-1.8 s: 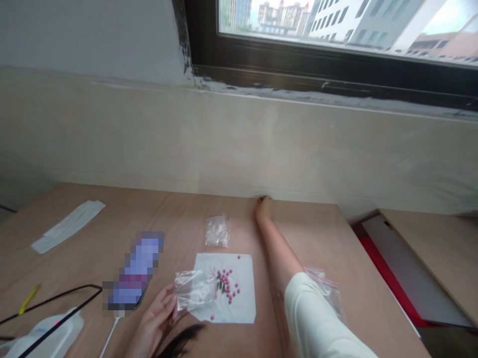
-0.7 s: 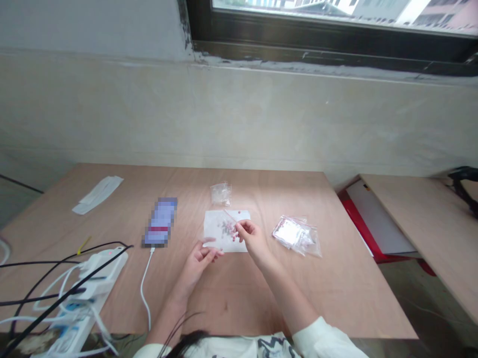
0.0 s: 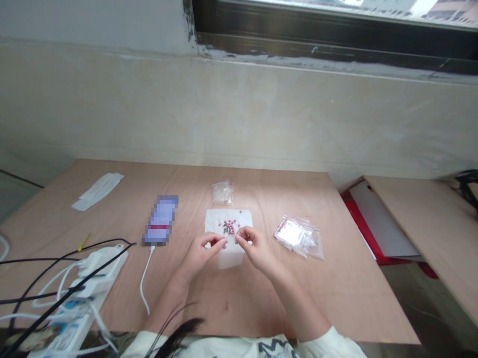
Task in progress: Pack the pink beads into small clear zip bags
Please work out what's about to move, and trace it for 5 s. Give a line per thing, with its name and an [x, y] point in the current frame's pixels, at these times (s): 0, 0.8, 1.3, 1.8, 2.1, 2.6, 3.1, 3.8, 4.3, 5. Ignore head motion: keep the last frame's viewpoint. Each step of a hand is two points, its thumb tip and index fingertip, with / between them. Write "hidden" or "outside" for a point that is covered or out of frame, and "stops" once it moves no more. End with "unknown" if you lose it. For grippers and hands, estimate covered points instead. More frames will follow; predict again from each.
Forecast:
small clear zip bag: [231, 252] [234, 258] [227, 255] [219, 190] [222, 190] [222, 190] hidden hidden hidden hidden
small clear zip bag: hidden hidden hidden hidden hidden [283, 233] [226, 238] [222, 248] [226, 255] [226, 250]
left hand: [226, 242]/[225, 248] [227, 240]/[226, 247] [218, 238]/[219, 246] [201, 235]/[206, 237] [203, 240]/[207, 242] [206, 252]/[210, 253] [221, 235]/[221, 241] [227, 261]/[216, 265] [231, 250]/[231, 260] [219, 254]/[211, 262]
right hand: [236, 236]/[238, 243] [233, 237]/[235, 242] [231, 246]/[234, 252] [225, 186]/[229, 184] [272, 222]/[279, 213] [291, 234]/[287, 226] [236, 247]/[228, 246] [221, 252]/[225, 260] [225, 244]/[228, 251] [237, 253]/[241, 259]

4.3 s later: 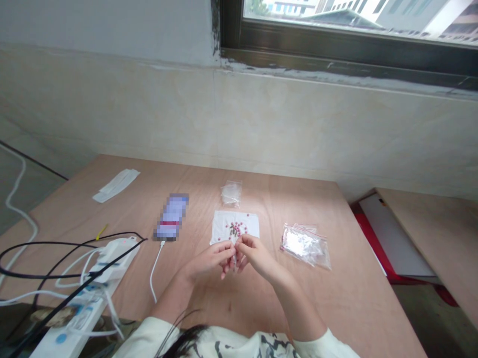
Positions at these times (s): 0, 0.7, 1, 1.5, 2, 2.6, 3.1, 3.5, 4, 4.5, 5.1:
small clear zip bag: [235, 255] [234, 250] [237, 254] [226, 250] [218, 239] [222, 236] [224, 236] [227, 236] [226, 235] stops
left hand: [240, 250]/[239, 260] [227, 253]/[219, 261] [235, 264]/[232, 276] [218, 245]/[222, 250] [210, 235]/[209, 241] [212, 237]/[209, 239] [216, 231]/[210, 234] [218, 230]/[214, 232] [218, 227]/[214, 230] [220, 226]/[216, 229] [218, 229]/[214, 231]
right hand: [234, 244]/[237, 250] [244, 254]/[248, 260] [236, 259]/[232, 256] [229, 248]/[228, 244] [228, 241]/[230, 244] [234, 238]/[235, 241] [235, 238]/[236, 243] stops

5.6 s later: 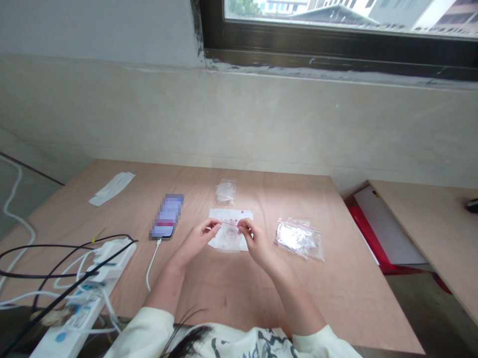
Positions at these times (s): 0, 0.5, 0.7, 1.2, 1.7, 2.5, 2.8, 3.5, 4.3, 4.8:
small clear zip bag: [229, 236] [228, 247] [226, 255] [233, 254] [229, 247] [223, 191] [224, 189] [224, 189] hidden hidden
small clear zip bag: hidden hidden hidden hidden hidden hidden hidden [274, 237] [230, 244] [231, 260]
left hand: [218, 226]/[221, 226] [223, 232]/[223, 237] [225, 237]/[224, 244] [234, 234]/[232, 241] [223, 232]/[222, 237] [204, 227]/[206, 231] [202, 228]/[204, 233] [216, 244]/[220, 244] [234, 256]/[228, 258] [234, 256]/[228, 261]
right hand: [241, 228]/[238, 231] [241, 231]/[242, 238] [237, 235]/[239, 241] [235, 233]/[236, 237] [231, 235]/[231, 240] [226, 183]/[230, 181] [260, 202]/[264, 195] [276, 241]/[272, 240] [230, 247]/[234, 256] [233, 256]/[236, 261]

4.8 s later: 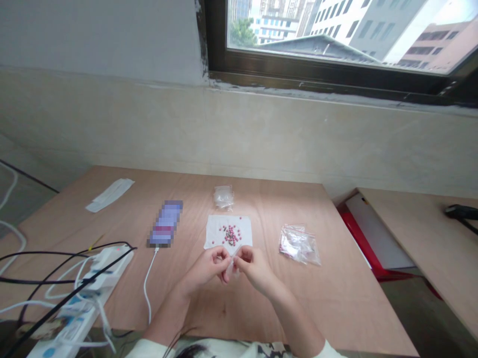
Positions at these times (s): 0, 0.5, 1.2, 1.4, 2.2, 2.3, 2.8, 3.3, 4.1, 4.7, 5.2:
small clear zip bag: [232, 263] [232, 252] [233, 237] [236, 232] [211, 238] [212, 238] [214, 239] [215, 237] [219, 234] [228, 240] [229, 250]
left hand: [234, 258]/[229, 264] [233, 253]/[229, 258] [232, 244]/[227, 254] [220, 236]/[222, 236] [207, 232]/[204, 239] [206, 233]/[204, 241] [206, 234]/[204, 238] [208, 231]/[205, 235] [210, 237]/[209, 241] [225, 237]/[226, 240] [226, 236]/[226, 243]
right hand: [233, 259]/[236, 264] [236, 254]/[236, 259] [236, 240]/[232, 238] [241, 237]/[235, 235] [223, 237]/[224, 242] [224, 237]/[225, 243] [226, 237]/[227, 241] [226, 236]/[227, 241] [231, 230]/[232, 234] [235, 237]/[237, 232] [238, 235]/[240, 239]

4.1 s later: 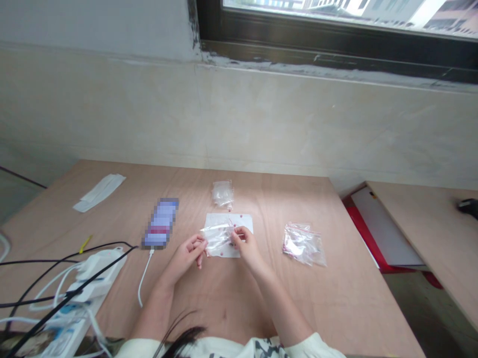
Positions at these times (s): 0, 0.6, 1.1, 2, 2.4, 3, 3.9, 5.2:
small clear zip bag: [218, 237] [228, 246] [229, 258] [234, 255] [233, 256] [232, 255] [219, 190] [221, 191]
left hand: [208, 242]/[207, 245] [224, 243]/[226, 245] [226, 243]/[225, 250] [230, 242]/[230, 248] [232, 245]/[231, 253] [232, 244]/[228, 252] [195, 237]/[199, 243] [200, 238]/[201, 245]
right hand: [231, 232]/[232, 236] [236, 243]/[237, 237] [239, 241]/[241, 244] [239, 237]/[242, 242] [236, 241]/[240, 246] [231, 244]/[234, 245] [223, 184]/[226, 180] [245, 219]/[243, 214]

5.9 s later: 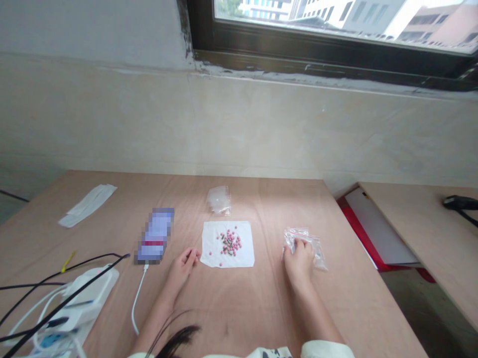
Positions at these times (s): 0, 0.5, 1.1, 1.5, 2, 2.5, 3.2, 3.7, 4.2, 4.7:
small clear zip bag: [293, 242] [275, 253] [228, 279] [229, 292] [231, 270] [219, 277] [207, 255] [207, 254] [208, 251] [208, 250]
left hand: [198, 250]/[200, 255] [198, 248]/[201, 252] [232, 287]/[224, 290] [231, 287]/[223, 293] [233, 277]/[225, 287] [209, 264]/[215, 269] [201, 254]/[198, 254] [197, 258]/[195, 256] [201, 251]/[197, 252] [203, 250]/[198, 248]
right hand: [291, 246]/[294, 240] [281, 257]/[276, 254] [234, 280]/[236, 286] [227, 284]/[233, 291] [231, 273]/[232, 276] [223, 269]/[220, 273] [220, 255]/[223, 259] [222, 253]/[224, 257] stops

